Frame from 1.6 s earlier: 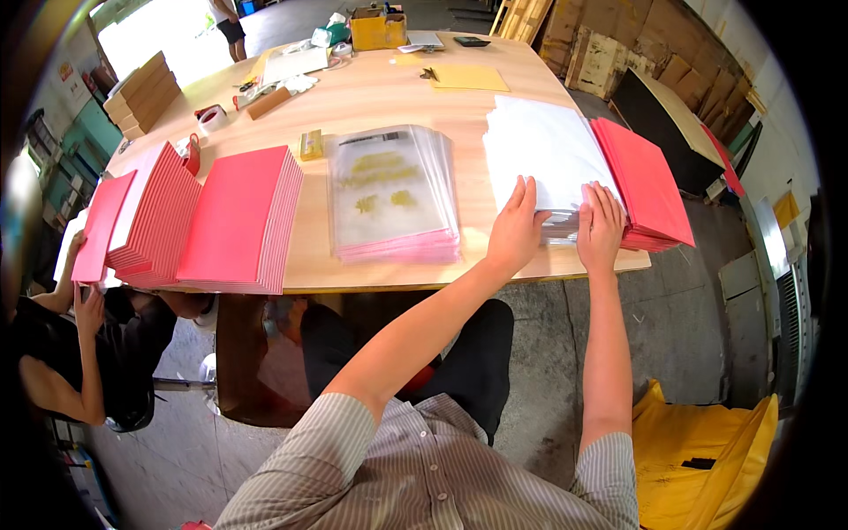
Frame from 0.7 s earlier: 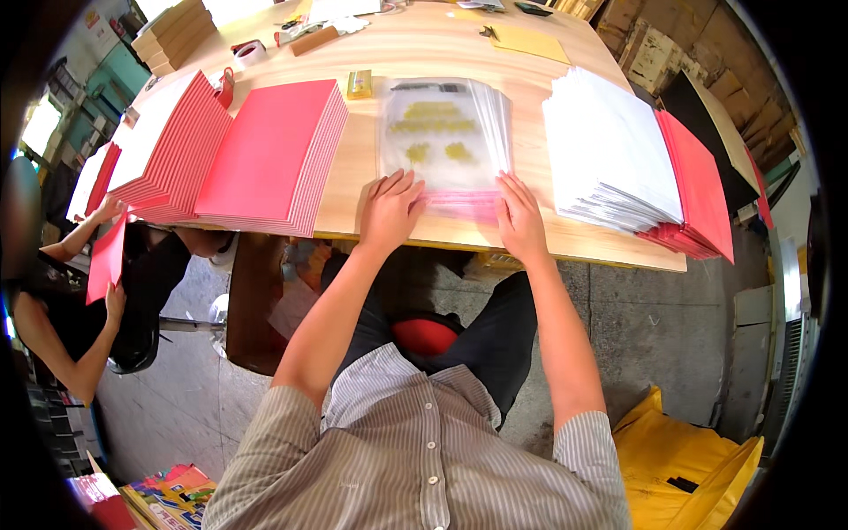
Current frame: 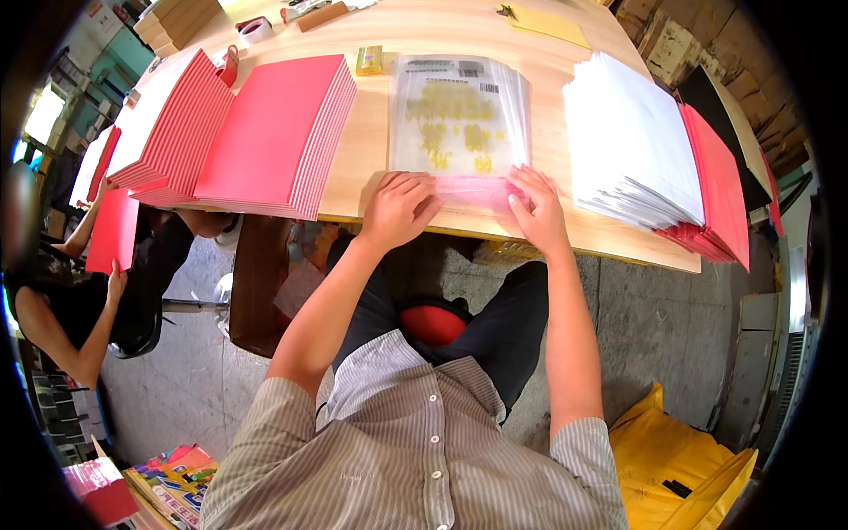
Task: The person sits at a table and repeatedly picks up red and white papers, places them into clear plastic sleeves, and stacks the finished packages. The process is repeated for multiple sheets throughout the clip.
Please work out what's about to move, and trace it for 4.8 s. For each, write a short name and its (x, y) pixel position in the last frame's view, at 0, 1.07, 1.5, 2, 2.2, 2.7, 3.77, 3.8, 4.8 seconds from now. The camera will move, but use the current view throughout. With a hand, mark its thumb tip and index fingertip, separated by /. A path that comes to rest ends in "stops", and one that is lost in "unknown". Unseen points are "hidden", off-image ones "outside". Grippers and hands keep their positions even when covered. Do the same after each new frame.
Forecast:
left hand: (436, 198)/(434, 188) (429, 189)/(428, 183) (431, 187)/(430, 177) (263, 205)/(275, 173) (261, 206)/(276, 177) (273, 204)/(279, 175) (271, 197)/(277, 176) (270, 194)/(275, 177) (275, 203)/(278, 180)
right hand: (513, 195)/(509, 179) (510, 193)/(509, 183) (491, 204)/(507, 183) (503, 200)/(512, 184) (503, 204)/(511, 181) (512, 205)/(515, 177) stops

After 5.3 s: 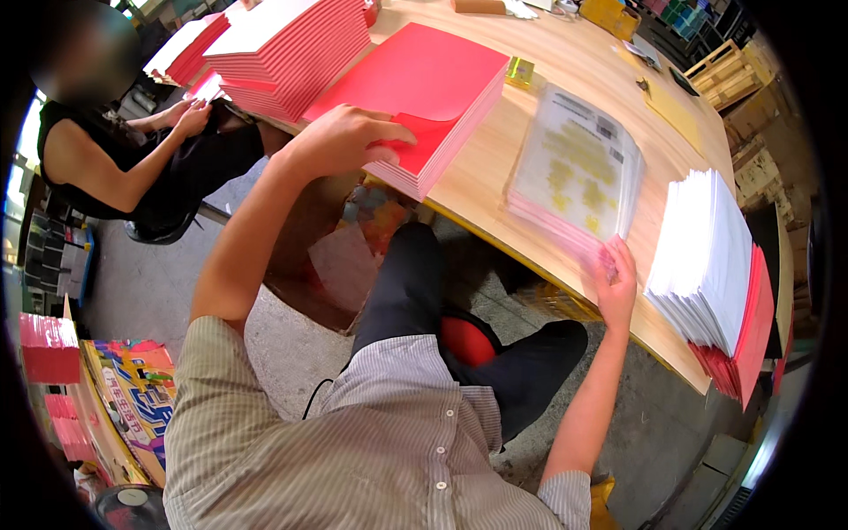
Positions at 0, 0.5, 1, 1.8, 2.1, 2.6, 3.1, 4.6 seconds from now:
red paper sheets: (413, 79) (419, 82) (420, 86) (422, 84) (414, 87) (410, 89) (416, 84) (590, 199)
left hand: (394, 165)/(411, 141) (389, 158)/(403, 134) (395, 142)/(423, 140) (388, 155)/(399, 140) (391, 143)/(395, 133) (390, 136)/(398, 129) (383, 135)/(391, 120) (535, 128)/(532, 120)
right hand: (599, 261)/(607, 244) (597, 259)/(608, 243) (598, 258)/(608, 243) (599, 256)/(608, 242) (599, 256)/(609, 242) (599, 256)/(607, 242) (597, 255)/(606, 244) (638, 275)/(657, 235)

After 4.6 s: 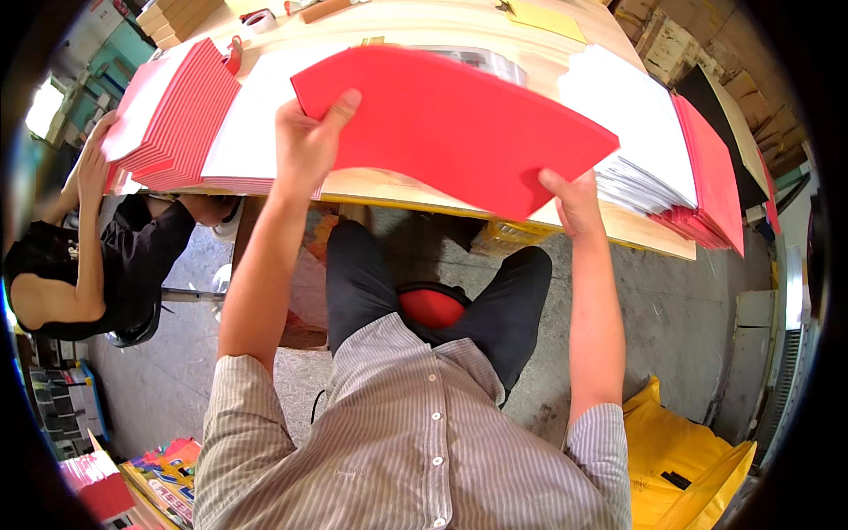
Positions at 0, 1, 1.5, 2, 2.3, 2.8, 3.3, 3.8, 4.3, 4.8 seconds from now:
red paper sheets: (450, 126) (472, 150) (474, 270) (519, 286) (515, 293) (505, 301) (495, 305) (492, 306) stops
clear plastic sleeve: (457, 57) (457, 57) (457, 57) (457, 57) (457, 57) (457, 57) (457, 57) (457, 57) (479, 136) (489, 137)
left hand: (359, 93)/(360, 87) (405, 141)/(404, 128) (406, 242)/(415, 225) (442, 159)/(441, 139) (438, 164)/(440, 150) (439, 188)/(442, 172) (438, 196)/(446, 172) (438, 188)/(446, 171) (439, 177)/(443, 172) (441, 182)/(443, 173)
right hand: (537, 172)/(546, 128) (531, 186)/(535, 163) (524, 337)/(529, 313) (562, 346)/(566, 324) (559, 352)/(562, 332) (554, 358)/(557, 336) (545, 359)/(551, 337) (542, 358)/(547, 338) stops

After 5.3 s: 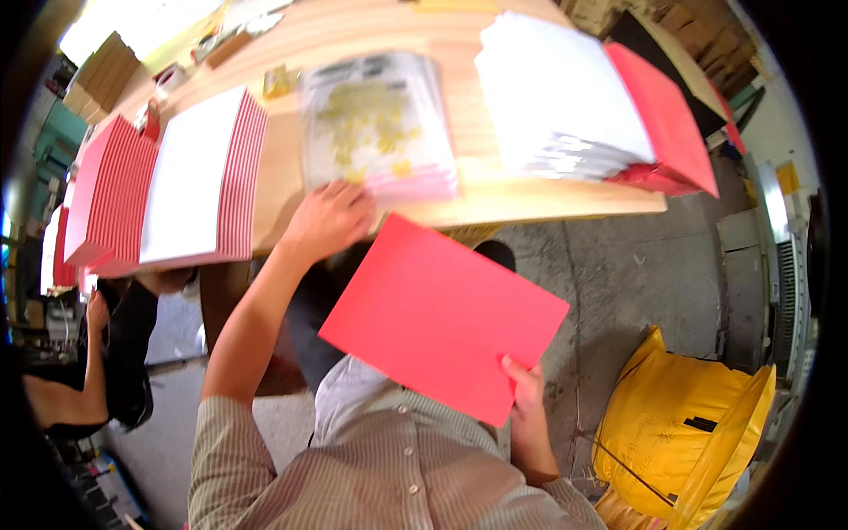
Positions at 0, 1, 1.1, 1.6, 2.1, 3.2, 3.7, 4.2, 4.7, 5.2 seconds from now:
red paper sheets: (444, 315) (451, 312) (460, 305) (485, 297) (487, 296) (465, 296) (465, 294) (458, 290) (463, 291) (466, 293)
clear plastic sleeve: (371, 130) (362, 141) (364, 142) (366, 147) (374, 146) (403, 141) (396, 147) (389, 140) (390, 137) (389, 145)
left hand: (366, 217)/(367, 204) (372, 215)/(374, 210) (375, 221)/(380, 216) (390, 237)/(398, 227) (394, 241)/(408, 229) (356, 236)/(369, 228) (355, 238)/(375, 226) (350, 237)/(365, 226) (341, 238)/(355, 225) (346, 250)/(356, 233)
right hand: (506, 358)/(507, 338) (516, 355)/(515, 335) (520, 352)/(521, 332) (525, 356)/(530, 336) (519, 353)/(526, 335) (492, 342)/(480, 330) (494, 341)/(484, 329) (486, 336)/(475, 324) (488, 335)/(476, 323) (494, 341)/(491, 331)

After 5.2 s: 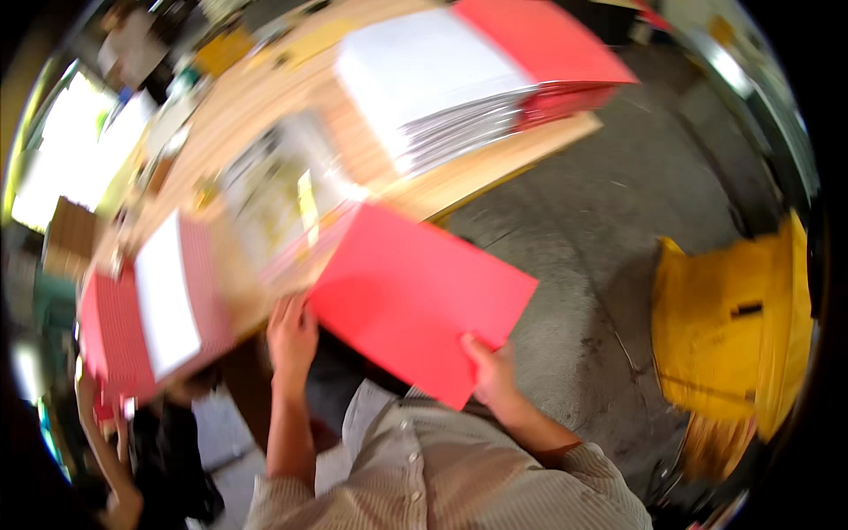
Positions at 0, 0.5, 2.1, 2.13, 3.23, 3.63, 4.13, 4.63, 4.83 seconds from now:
red paper sheets: (421, 302) (424, 295) (395, 301) (391, 303) (365, 290) (343, 271) (346, 273) (344, 267) (342, 259)
clear plastic sleeve: (289, 209) (289, 219) (288, 205) (282, 207) (293, 224) (299, 232) (314, 247) (331, 254) (330, 248)
left hand: (305, 309)/(306, 292) (321, 313)/(331, 300) (338, 292)/(360, 276) (339, 292)/(361, 276) (339, 305)/(363, 288) (332, 301)/(355, 281) (322, 312)/(342, 287) (353, 318)/(373, 308) (354, 316)/(365, 304)
right hand: (467, 336)/(462, 327) (482, 330)/(478, 315) (430, 334)/(419, 324) (429, 335)/(418, 325) (400, 321)/(386, 313) (374, 301)/(363, 296) (376, 302)/(366, 299) (388, 321)/(379, 316) (378, 315)/(368, 309)

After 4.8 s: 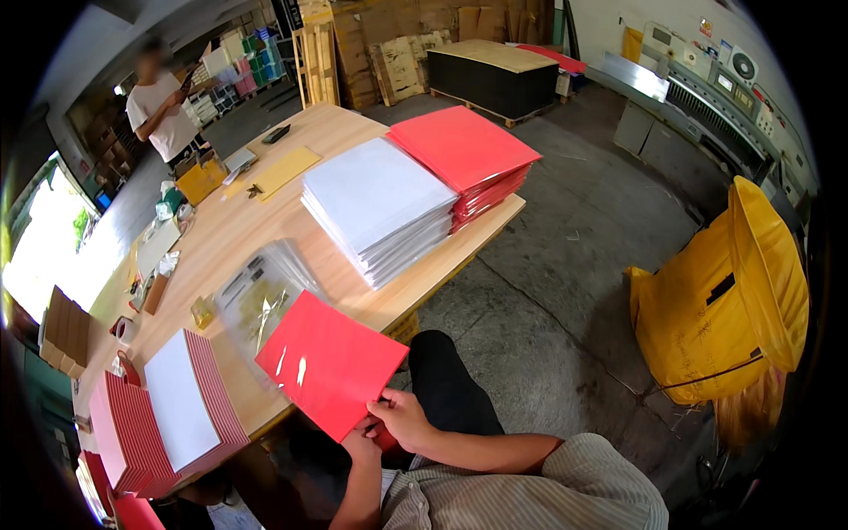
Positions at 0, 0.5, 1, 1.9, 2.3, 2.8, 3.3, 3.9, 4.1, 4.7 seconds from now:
red paper sheets: (331, 363) (330, 345) (313, 333) (305, 332) (291, 331) stops
clear plastic sleeve: (321, 355) (328, 344) (314, 335) (308, 336) (294, 334) (299, 340) stops
thin clear adhesive backing strip: hidden hidden hidden (354, 388) (342, 374) (332, 390) (325, 395) (327, 397) (335, 394) (292, 498)
left hand: (349, 409)/(357, 398) (370, 403)/(372, 397) (353, 391)/(356, 379) (320, 398)/(333, 393) (300, 394)/(310, 389) (353, 400)/(349, 395) (369, 351)/(367, 345) (369, 371)/(370, 364) (360, 434)/(361, 428) (315, 511)/(310, 509)
right hand: (368, 402)/(360, 399) (367, 384)/(362, 384) (347, 367)/(340, 366) (361, 355)/(352, 360) (369, 360)/(364, 372) (372, 351)/(367, 351) (376, 343)/(371, 349) (373, 340)/(372, 349) (377, 338)/(375, 346) (379, 338)/(378, 344)

